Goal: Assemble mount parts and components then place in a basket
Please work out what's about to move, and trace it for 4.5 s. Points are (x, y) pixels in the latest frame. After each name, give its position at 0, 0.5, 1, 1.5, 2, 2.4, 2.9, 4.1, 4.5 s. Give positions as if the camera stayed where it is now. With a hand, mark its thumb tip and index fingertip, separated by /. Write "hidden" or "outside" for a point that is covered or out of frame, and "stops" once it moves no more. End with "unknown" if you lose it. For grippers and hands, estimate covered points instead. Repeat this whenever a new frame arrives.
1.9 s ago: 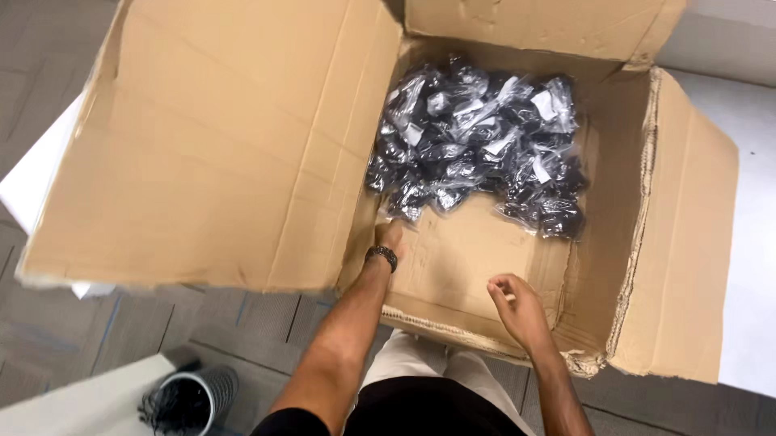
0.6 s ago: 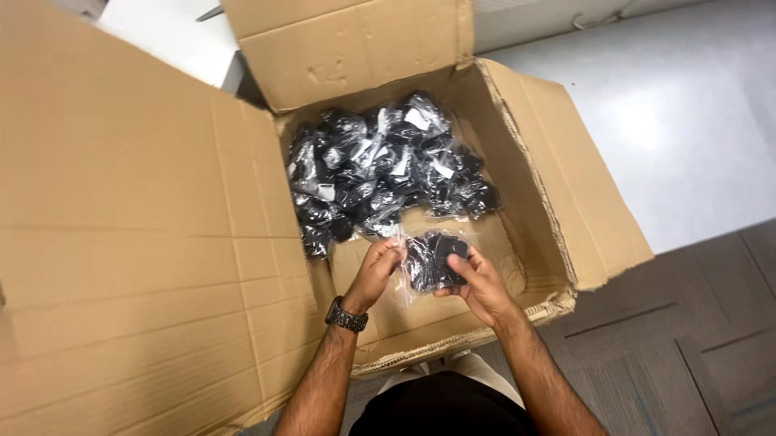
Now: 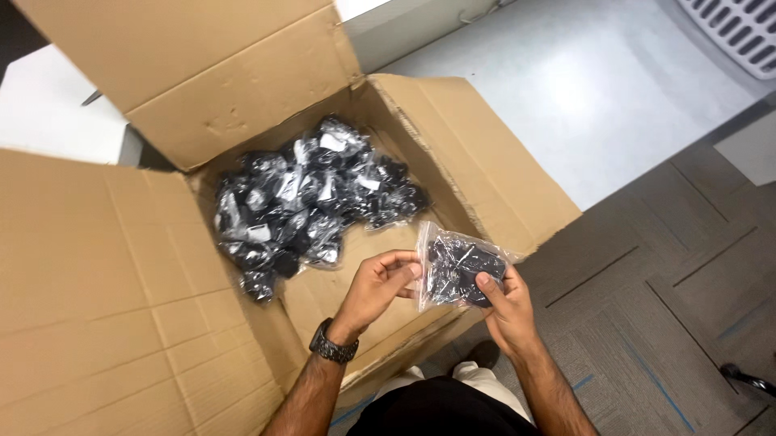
clear plastic zip bag: (461, 268) (643, 281) outside outside outside outside outside (747, 42) (761, 11)
small plastic-wrapped black part: hidden hidden hidden hidden hidden hidden hidden (742, 43) (754, 17)
left hand: (419, 269)/(424, 258) (612, 270)/(612, 269) outside/(769, 268) outside outside outside outside (741, 31)/(744, 37) (762, 4)/(755, 17)
right hand: (479, 270)/(479, 259) (665, 295)/(651, 277) outside/(768, 275) outside outside outside outside (751, 44)/(719, 35) (760, 20)/outside

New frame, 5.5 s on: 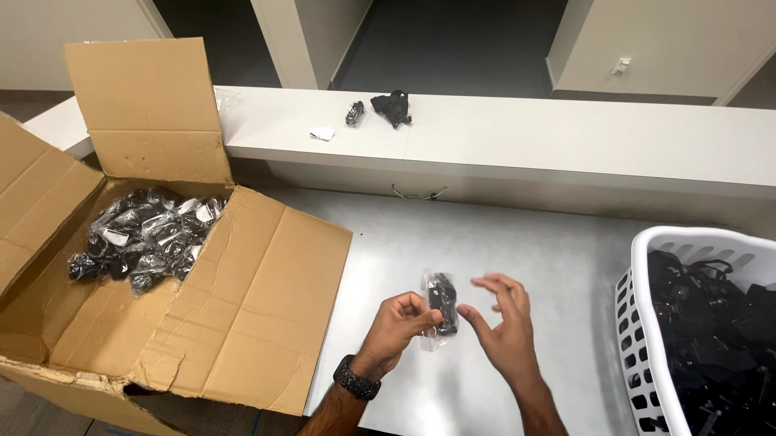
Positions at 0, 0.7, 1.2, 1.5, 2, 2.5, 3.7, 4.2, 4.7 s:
clear plastic zip bag: (439, 309) (435, 285) (435, 293) (447, 304) (454, 318) (447, 321) (432, 339) (414, 336) (415, 342)
black strap with mount plate: hidden hidden hidden hidden hidden (433, 325) (426, 342) (416, 340) (418, 347)
small plastic-wrapped black part: hidden hidden hidden hidden hidden (455, 307) hidden (464, 329) (477, 330)
left hand: (441, 314)/(427, 318) (447, 314)/(426, 325) (452, 322)/(421, 332) (431, 312)/(403, 327) (413, 302)/(449, 311) (420, 305)/(430, 306) (411, 331)/(411, 330) (400, 335)/(392, 337) (404, 355)/(405, 351)
right hand: (461, 308)/(471, 283) (437, 320)/(439, 310) (446, 325)/(443, 329) (485, 306)/(483, 311) (489, 310)/(484, 315) (479, 313)/(477, 301) (448, 330)/(447, 326) (462, 334)/(481, 330) (442, 339)/(433, 325)

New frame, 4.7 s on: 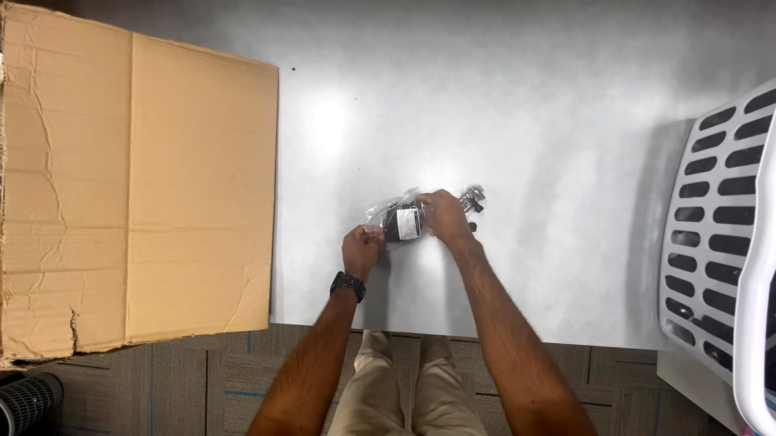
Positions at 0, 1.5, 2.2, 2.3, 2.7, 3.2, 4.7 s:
clear plastic zip bag: (395, 219) (342, 214) stops
black strap with mount plate: (399, 223) (490, 224) (454, 260) (453, 259) (447, 274) (412, 289) (408, 318)
left hand: (383, 234)/(384, 229) (350, 233)/(354, 227) (430, 272)/(429, 255) (428, 271)/(424, 255) (434, 287)/(426, 275) (396, 261)/(405, 263) (403, 310)/(408, 309)
right hand: (430, 211)/(418, 194) (524, 229)/(513, 223) (497, 251)/(476, 242) (497, 252)/(474, 244) (444, 289)/(457, 236) (458, 296)/(446, 248) (426, 316)/(406, 287)

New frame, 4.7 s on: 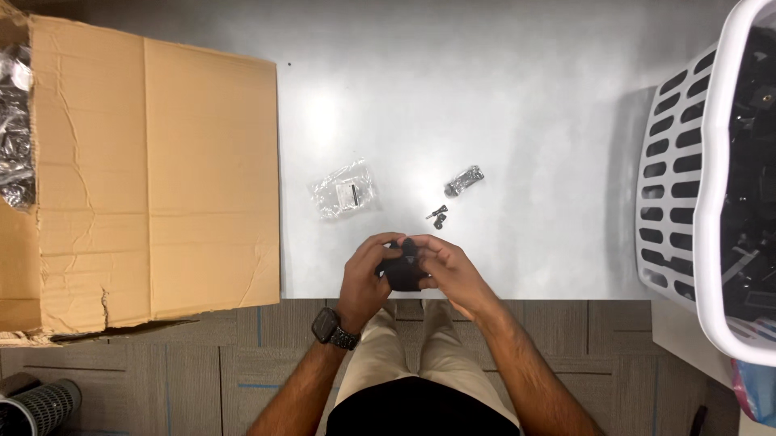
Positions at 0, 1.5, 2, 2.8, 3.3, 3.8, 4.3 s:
black strap with mount plate: (404, 266) (388, 280) (379, 284) (398, 279) (368, 279) (366, 283) (359, 302)
small black mount adapter: (439, 222) (472, 237) (451, 264) (426, 305) (454, 293) (434, 310) (424, 319)
left hand: (399, 262)/(403, 258) (399, 279)/(398, 277) (384, 284)/(388, 285) (391, 268)/(406, 284) (399, 285)/(402, 260) (401, 307)/(400, 261) (398, 327)/(395, 279)
right hand: (419, 263)/(400, 241) (482, 224)/(478, 213) (446, 275)/(448, 238) (424, 302)/(417, 285) (446, 298)/(446, 271) (429, 315)/(431, 293) (421, 322)/(435, 310)

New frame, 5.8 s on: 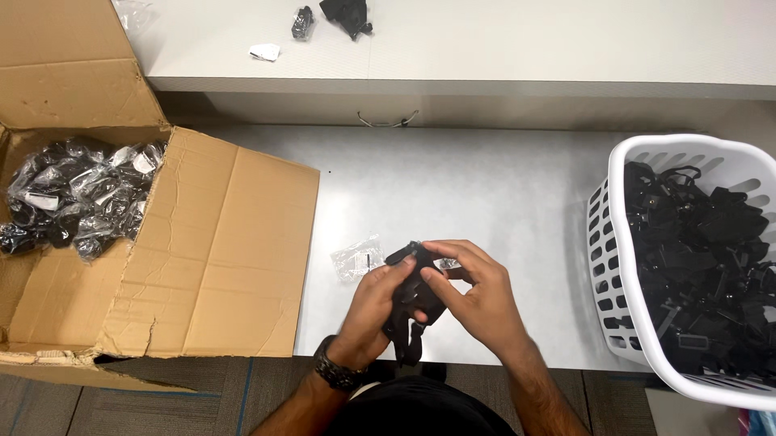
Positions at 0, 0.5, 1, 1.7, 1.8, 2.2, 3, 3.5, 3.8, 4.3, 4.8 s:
black strap with mount plate: (412, 291) (402, 265) (405, 261) (421, 303) (423, 305) (422, 307) (418, 301) (405, 276) (403, 271) (398, 264) (414, 289)
small black mount adapter: (420, 252) (433, 259) (433, 253) (424, 253) (424, 254) (416, 254) (416, 261) (427, 259) (427, 257) (423, 250) (407, 237)
left hand: (415, 257)/(436, 271) (420, 263)/(426, 245) (421, 256)/(433, 271) (417, 258)/(431, 262) (417, 258)/(435, 261) (416, 259)/(438, 264) (407, 265)/(429, 289) (411, 259)/(433, 286) (413, 259)/(429, 273) (410, 247)/(427, 274) (402, 243)/(422, 245)
right hand: (426, 272)/(422, 247) (433, 257)/(435, 243) (427, 254)/(423, 239) (428, 267)/(428, 243) (428, 270)/(428, 245) (418, 273)/(423, 248) (420, 274)/(420, 259) (427, 262)/(423, 247) (424, 263)/(425, 245) (416, 257)/(417, 242) (402, 272)/(411, 230)

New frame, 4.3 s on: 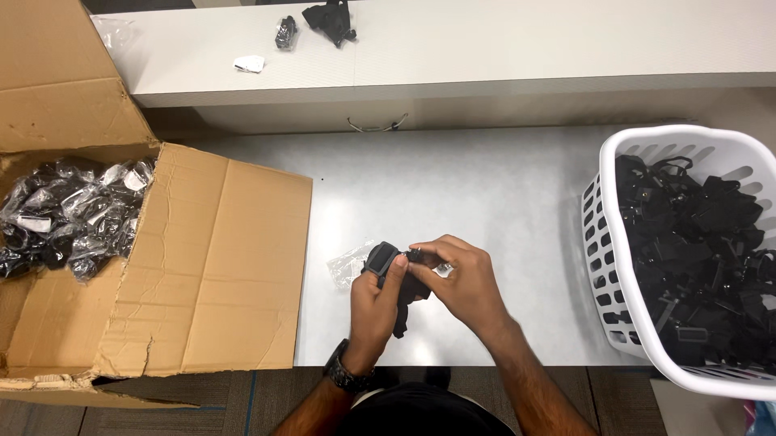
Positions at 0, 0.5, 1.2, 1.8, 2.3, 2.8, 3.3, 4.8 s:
black strap with mount plate: (390, 272) (408, 297) (395, 310) (393, 299) (400, 289) (425, 298) (429, 290) (426, 306)
small black mount adapter: (416, 257) (398, 245) (380, 268) (378, 258) (393, 251) (423, 259) (439, 267) (441, 282)
black thumb screw: hidden hidden (433, 282) (430, 299) (437, 265) (446, 272) (463, 279) (455, 285)
left hand: (401, 256)/(420, 282) (394, 251)/(415, 252) (378, 271)/(402, 278) (376, 262)/(401, 269) (392, 252)/(410, 264) (424, 260)/(436, 281) (437, 272)/(437, 260) (446, 291)/(453, 287)
right hand: (409, 265)/(409, 249) (394, 282)/(401, 238) (450, 283)/(434, 274) (437, 301)/(434, 298) (440, 274)/(437, 266) (455, 286)/(452, 270) (469, 289)/(462, 280) (460, 298)/(453, 285)

